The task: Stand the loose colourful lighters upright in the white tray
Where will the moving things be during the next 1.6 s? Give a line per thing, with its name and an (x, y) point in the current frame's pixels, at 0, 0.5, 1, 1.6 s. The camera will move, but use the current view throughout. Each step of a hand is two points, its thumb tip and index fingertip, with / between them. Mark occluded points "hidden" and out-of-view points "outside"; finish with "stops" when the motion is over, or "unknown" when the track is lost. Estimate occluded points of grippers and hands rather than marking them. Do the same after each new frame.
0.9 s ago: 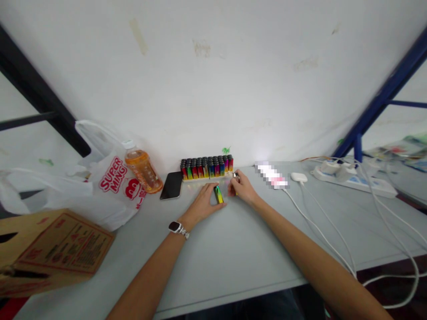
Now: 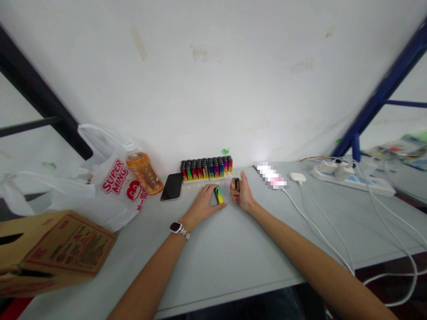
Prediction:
yellow-green gradient lighter: (237, 186) (235, 187) (234, 186) (228, 166)
right hand: (241, 171)/(236, 188) (234, 176)/(234, 188) (231, 172)/(227, 179) (226, 163)/(228, 160)

